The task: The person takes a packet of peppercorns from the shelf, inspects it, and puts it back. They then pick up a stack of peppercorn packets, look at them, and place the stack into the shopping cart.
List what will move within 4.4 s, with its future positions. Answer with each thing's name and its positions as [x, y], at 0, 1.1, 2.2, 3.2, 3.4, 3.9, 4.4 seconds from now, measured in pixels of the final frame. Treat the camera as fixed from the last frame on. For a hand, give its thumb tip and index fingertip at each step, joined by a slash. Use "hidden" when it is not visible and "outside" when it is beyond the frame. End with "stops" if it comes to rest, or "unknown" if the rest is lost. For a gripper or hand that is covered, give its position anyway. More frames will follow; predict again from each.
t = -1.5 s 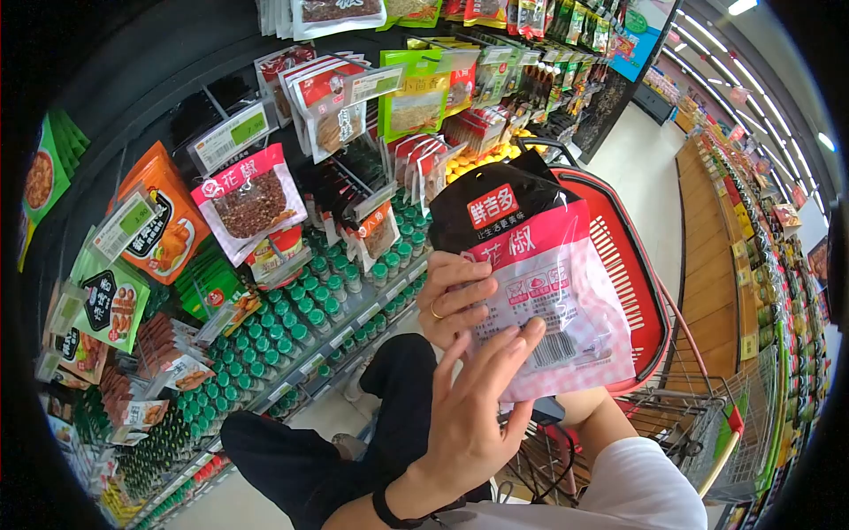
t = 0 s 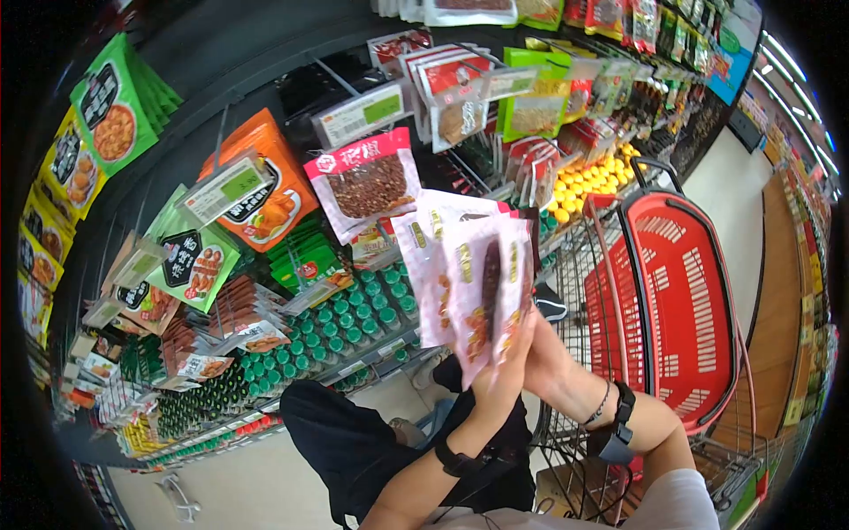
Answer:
stack of pink peppercorn packets: [471, 281] [389, 377] [402, 371] [405, 366] [422, 399] [415, 404] [461, 386]
left hand: [530, 333]/[498, 306] [357, 404]/[358, 346] [249, 381]/[345, 329] [316, 383]/[344, 330] [332, 413]/[341, 326] [345, 420]/[341, 328] [408, 456]/[430, 445]
right hand: [525, 290]/[481, 292] [470, 430]/[443, 350] [447, 403]/[444, 348] [447, 409]/[443, 366] [448, 412]/[445, 357] [443, 414]/[444, 351] [489, 319]/[462, 308]

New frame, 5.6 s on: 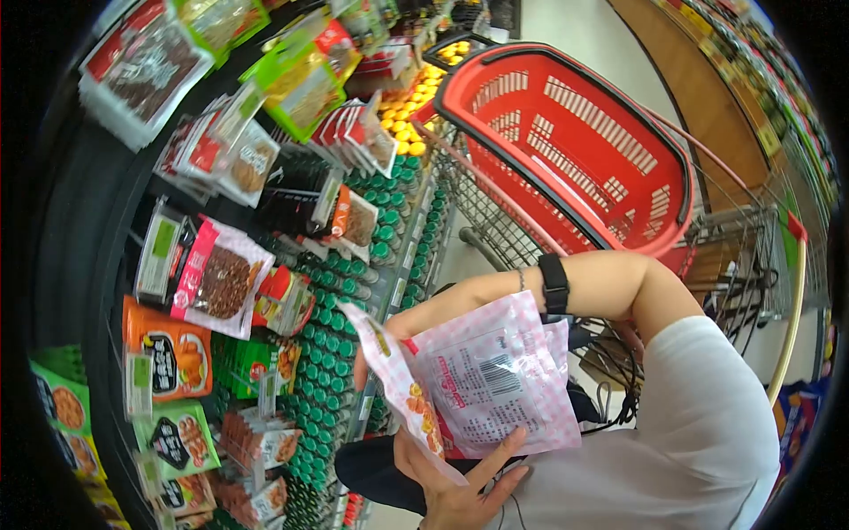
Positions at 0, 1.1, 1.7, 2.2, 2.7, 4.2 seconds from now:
stack of pink peppercorn packets: [458, 384] [416, 410] [421, 393] [337, 452] [363, 456] [326, 410]
left hand: [516, 466]/[512, 437] [436, 454]/[343, 442] [350, 486]/[379, 472] [329, 452]/[287, 391] [356, 417]/[373, 407] [249, 403]/[250, 386]
right hand: [401, 344]/[380, 375] [413, 388]/[376, 381] [399, 368]/[361, 351] [323, 462]/[320, 468] [263, 442]/[180, 347] [272, 354]/[276, 343]

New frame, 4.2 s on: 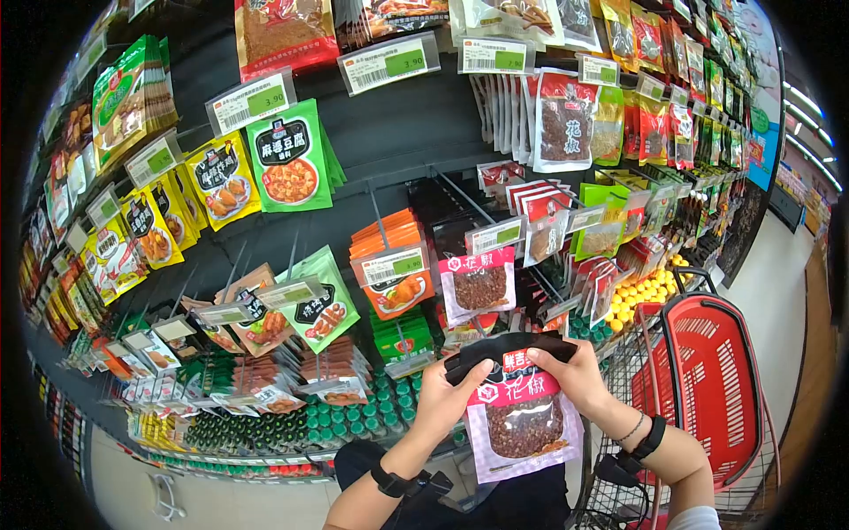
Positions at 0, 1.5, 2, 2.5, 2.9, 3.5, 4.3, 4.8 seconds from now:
stack of pink peppercorn packets: [520, 408] [512, 314] [505, 286] [506, 285] [502, 278] [532, 323] [515, 344] [514, 325]
left hand: [490, 363]/[490, 355] [481, 264]/[470, 256] [484, 235]/[479, 231] [482, 237]/[479, 231] [456, 215]/[455, 213] [464, 257]/[433, 228] [453, 314]/[475, 315] [474, 289]/[472, 276]
right hand: [529, 356]/[527, 353] [538, 277]/[542, 271] [529, 248]/[532, 240] [527, 246]/[530, 236] [509, 231]/[511, 223] [553, 284]/[556, 276] [544, 298]/[549, 277] [550, 286]/[560, 267]

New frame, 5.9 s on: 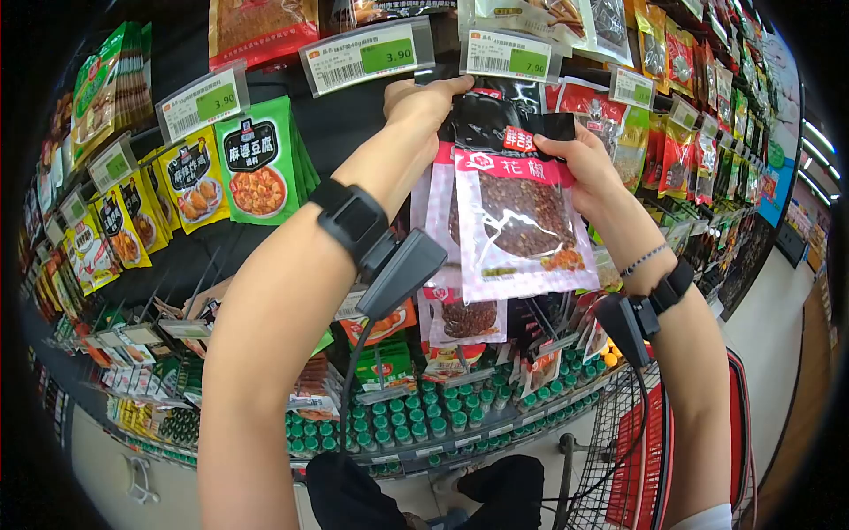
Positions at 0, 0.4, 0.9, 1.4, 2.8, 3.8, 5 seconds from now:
stack of pink peppercorn packets: [515, 199] [515, 209] [506, 179] [512, 166] [498, 178] [480, 175] [457, 163]
left hand: [467, 79]/[457, 84] [437, 108]/[400, 85] [492, 82]/[486, 72] [471, 72]/[470, 60] [472, 76]/[466, 65] [476, 71]/[437, 59] [509, 108]/[463, 83]
right hand: [537, 137]/[539, 121] [547, 142]/[550, 128] [555, 110]/[559, 95] [542, 95]/[545, 85] [547, 105]/[550, 90] [523, 84]/[524, 73] [565, 82]/[578, 63]

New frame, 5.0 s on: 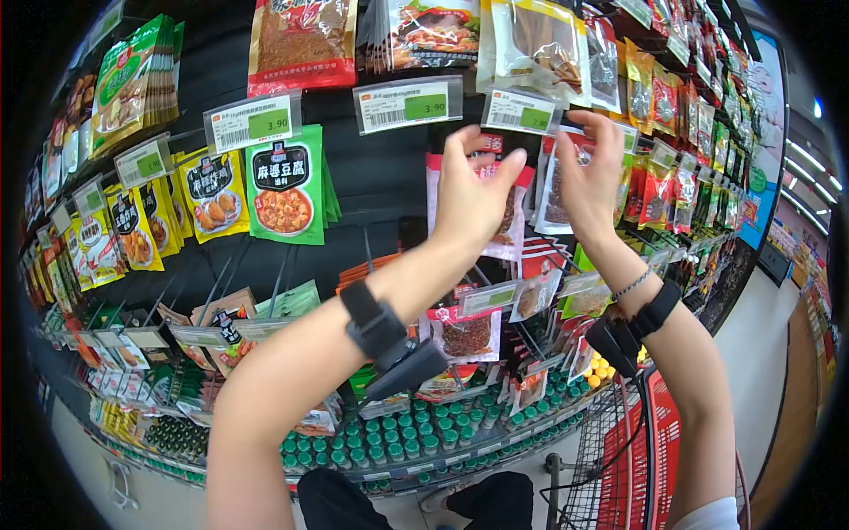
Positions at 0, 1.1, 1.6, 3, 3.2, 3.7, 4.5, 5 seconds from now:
green and white 7.90 price tag: [520, 113] [517, 114] [519, 100] [522, 94] stops
shopping cart with red basket: [637, 457] [637, 457] [637, 457] [637, 457] [637, 457] [637, 457] [637, 457] [666, 470]
left hand: [518, 158]/[480, 132] [515, 133]/[511, 116] [517, 128]/[512, 125] [483, 320]/[477, 303] [488, 316]/[487, 301] [481, 314]/[482, 298] [486, 326]/[483, 314] [454, 527]/[452, 522]
right hand: [563, 137]/[575, 121] [554, 114]/[546, 105] [548, 77]/[530, 72] [510, 309]/[527, 280] [520, 313]/[530, 277] [526, 312]/[519, 298] [530, 293]/[525, 262] [616, 528]/[628, 487]

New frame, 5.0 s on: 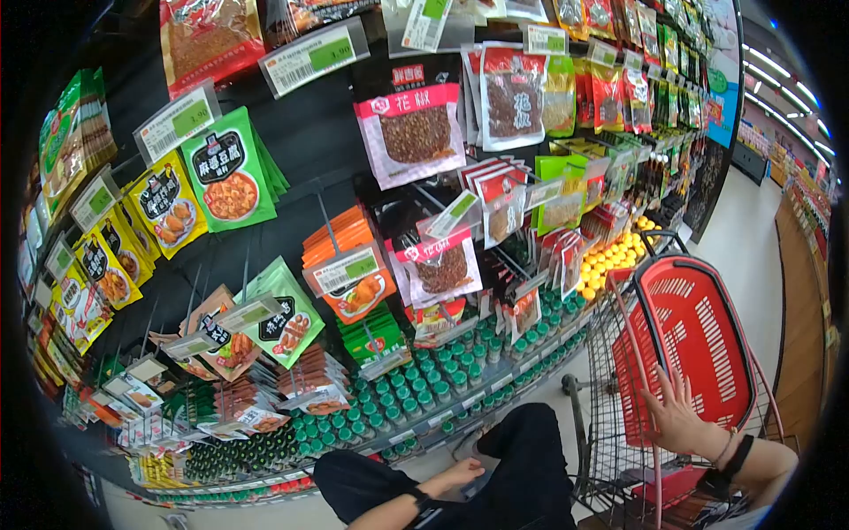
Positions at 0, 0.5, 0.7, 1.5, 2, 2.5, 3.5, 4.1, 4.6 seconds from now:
shopping cart with red basket: [679, 371] [675, 370] [682, 361] [685, 283] [702, 256] [717, 288] [716, 300] stops
left hand: [487, 469]/[484, 465] [472, 485]/[474, 489] [475, 488]/[475, 496] [470, 424]/[473, 425] [500, 338]/[502, 342] [557, 454]/[556, 461] [547, 434]/[548, 436] [542, 434]/[544, 436] [539, 439]/[542, 442]
right hand: [643, 440]/[645, 395] [651, 442]/[647, 398] [659, 434]/[656, 388] [689, 333]/[685, 302] [696, 314]/[685, 289] [697, 312]/[689, 291] [681, 451]/[668, 441] [705, 145]/[708, 152] outside

